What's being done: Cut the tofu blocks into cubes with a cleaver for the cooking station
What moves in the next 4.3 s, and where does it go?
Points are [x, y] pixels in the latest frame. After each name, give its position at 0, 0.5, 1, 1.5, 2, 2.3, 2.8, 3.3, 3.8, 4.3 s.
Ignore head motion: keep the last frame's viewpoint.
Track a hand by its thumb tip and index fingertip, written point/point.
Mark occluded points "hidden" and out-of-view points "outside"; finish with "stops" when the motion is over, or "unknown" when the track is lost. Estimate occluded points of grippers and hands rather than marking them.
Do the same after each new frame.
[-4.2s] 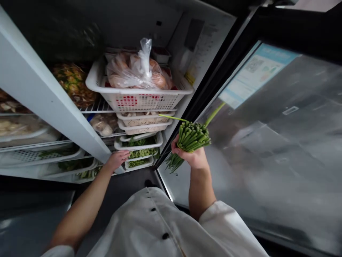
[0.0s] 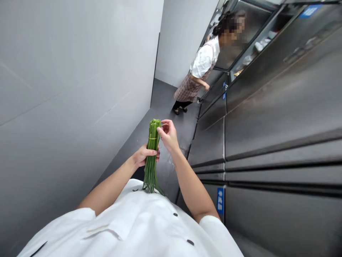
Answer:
bunch of green garlic scapes: [152, 150] [175, 121] [181, 102] [189, 61] [175, 30] [152, 13] [120, 4] outside outside outside
left hand: [158, 154]/[159, 149] [179, 120]/[178, 120] [184, 105]/[182, 105] [191, 66]/[189, 64] [175, 37]/[174, 35] [153, 19]/[151, 20] [121, 5]/[119, 6] outside outside outside
right hand: [157, 127]/[161, 123] [180, 100]/[175, 104] [196, 98]/[195, 96] [192, 60]/[192, 60] [179, 26]/[180, 26] [155, 13]/[153, 10] outside outside outside outside

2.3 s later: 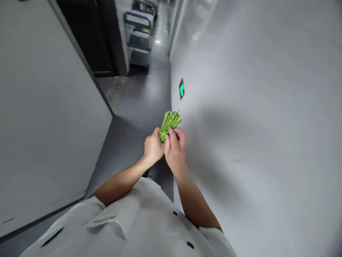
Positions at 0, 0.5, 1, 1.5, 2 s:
bunch of green garlic scapes: [167, 128] [160, 83] [158, 60] [160, 35] [165, 18]
left hand: [167, 137]/[164, 136] [164, 85]/[161, 85] [160, 61]/[159, 62] [162, 38]/[161, 38] [165, 22]/[165, 22]
right hand: [167, 137]/[165, 128] [165, 78]/[166, 78] [162, 56]/[162, 55] [164, 32]/[163, 32] [169, 14]/[168, 15]

